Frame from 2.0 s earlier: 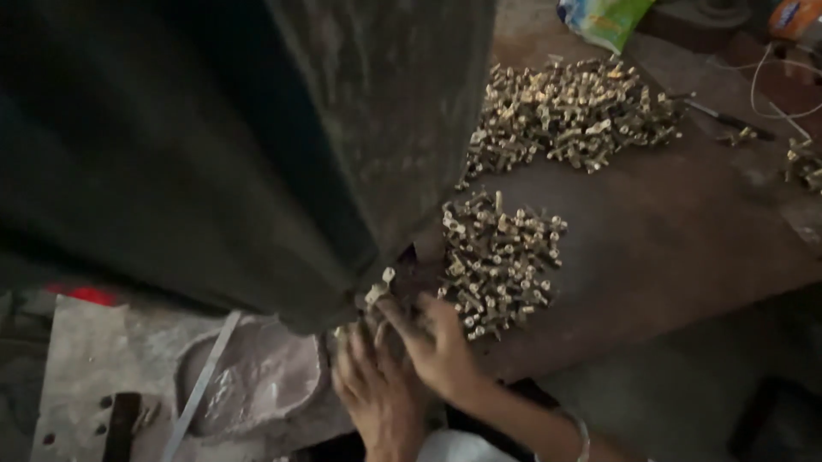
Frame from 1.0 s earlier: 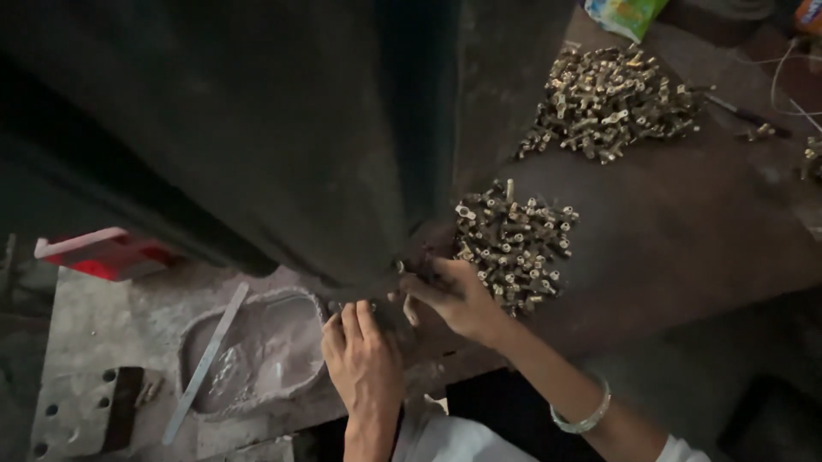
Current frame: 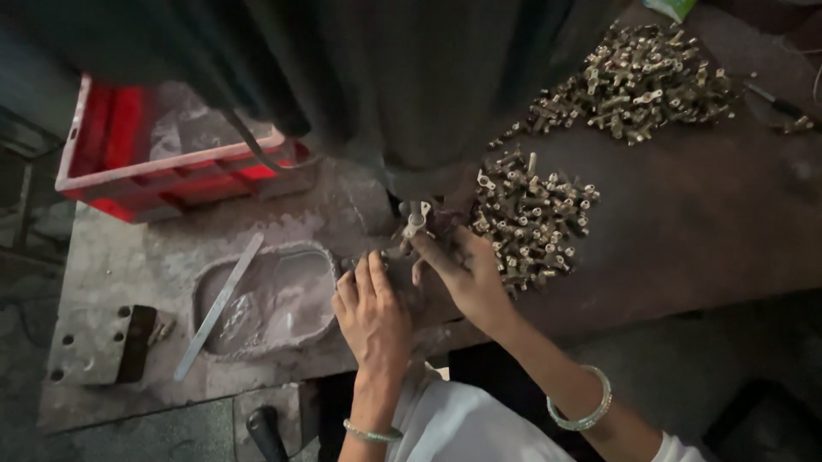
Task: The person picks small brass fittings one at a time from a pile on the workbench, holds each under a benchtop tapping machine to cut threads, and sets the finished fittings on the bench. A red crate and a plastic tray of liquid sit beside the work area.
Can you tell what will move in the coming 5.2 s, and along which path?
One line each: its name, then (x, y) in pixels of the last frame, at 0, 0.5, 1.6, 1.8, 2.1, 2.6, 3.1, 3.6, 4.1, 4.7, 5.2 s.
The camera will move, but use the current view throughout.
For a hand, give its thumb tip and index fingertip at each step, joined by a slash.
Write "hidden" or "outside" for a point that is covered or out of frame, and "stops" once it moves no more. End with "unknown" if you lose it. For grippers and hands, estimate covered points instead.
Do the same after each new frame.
small brass fitting: (416, 222) (423, 215) (427, 224) (425, 219) (425, 226) (438, 230) (450, 242) (359, 267) stops
small brass fitting: hidden hidden (350, 283) (372, 302) (353, 280) (343, 240) (321, 244) (305, 247) hidden hidden hidden
small brass fitting: hidden hidden (370, 280) (370, 280) (370, 280) (370, 280) (370, 280) (370, 280) (402, 254) (405, 224) (413, 211)
left hand: (388, 292)/(371, 253) (392, 288)/(374, 252) (353, 295)/(340, 269) (368, 313)/(353, 286) (349, 295)/(331, 267) (330, 254)/(321, 211) (350, 271)/(354, 237) (276, 291)/(282, 274) (403, 275)/(389, 245) (490, 300)/(488, 265) (512, 245)/(503, 227)
right hand: (419, 242)/(413, 237) (379, 224)/(400, 226) (385, 213)/(393, 229) (382, 210)/(395, 232) (386, 213)/(397, 228) (405, 249)/(407, 236) (426, 261)/(424, 252) (409, 316)/(389, 294) (424, 278)/(418, 261) (412, 241)/(406, 239) (410, 238)/(403, 226)

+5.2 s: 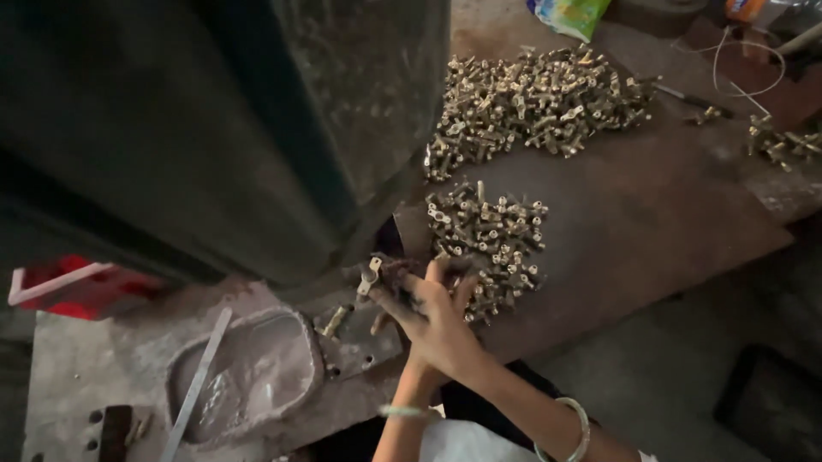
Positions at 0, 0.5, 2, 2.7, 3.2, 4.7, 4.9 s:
small brass fitting: (337, 321) (337, 321) (337, 321) (337, 321) (337, 321) (381, 388) (379, 384)
small brass fitting: (370, 276) (370, 291) (378, 290) (372, 289) (372, 294) (379, 288) (380, 286)
small brass fitting: hidden (387, 389) (291, 394) stops
thin applicator stick: hidden hidden hidden (306, 391) (346, 392) hidden hidden
left hand: (476, 284)/(464, 268) (420, 398)/(405, 363) (264, 376)/(265, 365) (322, 395)/(317, 383) (357, 394)/(347, 382) (365, 400)/(352, 379) (363, 400)/(350, 377)
right hand: (372, 302)/(365, 289) (385, 301)/(377, 301) (386, 306)/(378, 301) (377, 305)/(371, 301) (378, 309)/(369, 307) (382, 307)/(372, 304) (383, 305)/(375, 302)

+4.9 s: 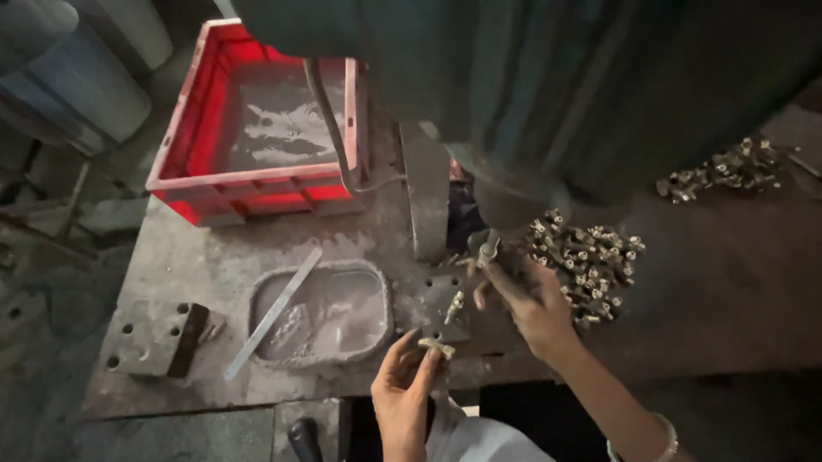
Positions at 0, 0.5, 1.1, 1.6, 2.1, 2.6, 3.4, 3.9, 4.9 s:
small brass fitting: (437, 348) (475, 264) (441, 275) (357, 226) (306, 196) hidden hidden hidden hidden
small brass fitting: (487, 252) (490, 250) (494, 249) (485, 281) (412, 298) stops
small brass fitting: (455, 307) (455, 307) (455, 307) (455, 307) (455, 307) (482, 258) (495, 256) (498, 244) (509, 248)
left hand: (430, 354)/(419, 330) (458, 303)/(472, 270) (424, 281)/(388, 222) (412, 318)/(424, 287) (312, 275)/(302, 248) (487, 271)/(476, 242) (508, 313)/(506, 289) (558, 320)/(558, 297) (478, 346)/(487, 311)
right hand: (490, 269)/(480, 265) (494, 281)/(487, 265) (503, 271)/(495, 258) (488, 296)/(478, 298) (504, 341)/(491, 323) (491, 283)/(483, 262) (499, 266)/(484, 254) (492, 264)/(485, 260) (501, 264)/(486, 265)

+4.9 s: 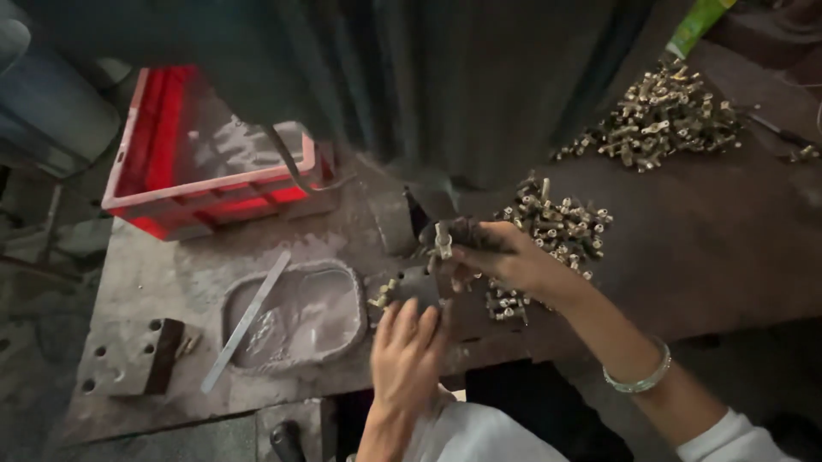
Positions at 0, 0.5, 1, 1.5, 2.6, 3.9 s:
small brass fitting: (384, 294) (384, 294) (384, 294) (384, 294) (384, 294) (401, 279)
left hand: (441, 339)/(444, 304) (444, 287)/(442, 268) (365, 338)/(370, 306) (334, 299)/(332, 293) (382, 343)/(372, 332) (388, 303)/(354, 263)

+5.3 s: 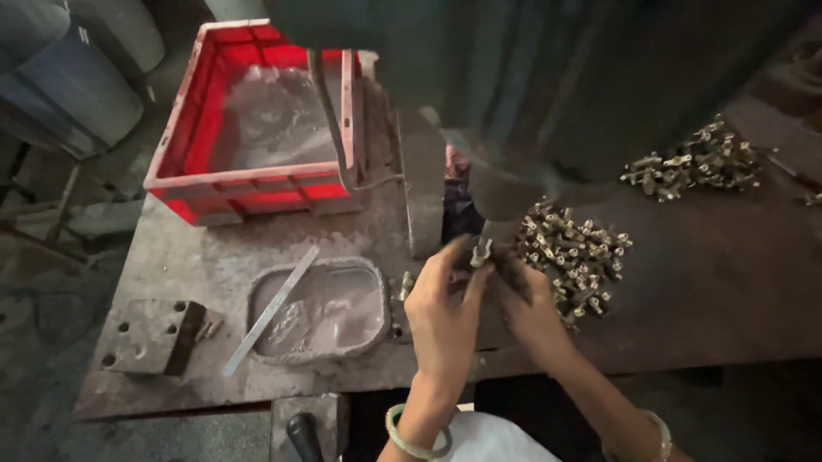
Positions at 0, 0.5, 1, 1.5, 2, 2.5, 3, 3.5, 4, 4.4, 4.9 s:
small brass fitting: (482, 254) (469, 240) (478, 232) (469, 239) (485, 228) (480, 232) (486, 242) (483, 239) (484, 239) (481, 237) (487, 228)
small brass fitting: hidden hidden (493, 342) (486, 320) (479, 296) (433, 297) (439, 300) (425, 302) stops
thin applicator stick: hidden hidden hidden hidden hidden hidden hidden hidden (375, 317) (407, 339) hidden
left hand: (484, 268)/(469, 239) (500, 299)/(512, 277) (490, 331)/(491, 329) (437, 342)/(455, 298) (459, 333)/(476, 302) (473, 312)/(484, 285) (459, 339)/(461, 313) (367, 285)/(364, 281) (383, 323)/(383, 310) (421, 338)/(414, 328) (415, 275)/(401, 263)
right hand: (487, 278)/(478, 259) (478, 254)/(465, 256) (464, 254)/(471, 246) (453, 264)/(449, 238) (449, 253)/(469, 256) (440, 255)/(461, 265) (440, 251)/(451, 259) (449, 224)/(460, 240) (450, 227)/(455, 236) (448, 227)/(459, 243) (451, 219)/(450, 226)

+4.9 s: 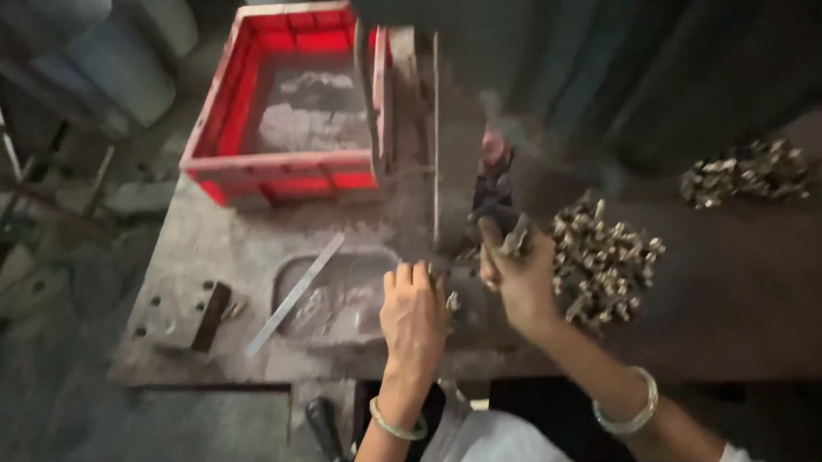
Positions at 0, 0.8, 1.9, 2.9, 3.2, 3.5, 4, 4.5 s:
small brass fitting: (433, 299) (439, 327) hidden hidden hidden hidden hidden hidden
small brass fitting: (515, 240) (509, 247) (436, 277) stops
small brass fitting: (451, 305) (451, 305) (451, 305) (512, 248) stops
small brass fitting: hidden hidden hidden hidden hidden (538, 300) (519, 314) hidden
left hand: (439, 282)/(426, 270) (434, 337)/(420, 310) (432, 402)/(438, 388) (511, 310)/(522, 298) (524, 289)/(526, 275) (532, 312)/(536, 292) (524, 320)/(521, 300) (586, 309)/(583, 286)
right hand: (480, 229)/(478, 236) (479, 230)/(486, 244) (508, 396)/(496, 370) (516, 260)/(503, 258) (513, 260)/(503, 256) (513, 261)/(497, 255) (517, 252)/(503, 254) (519, 260)/(507, 258)

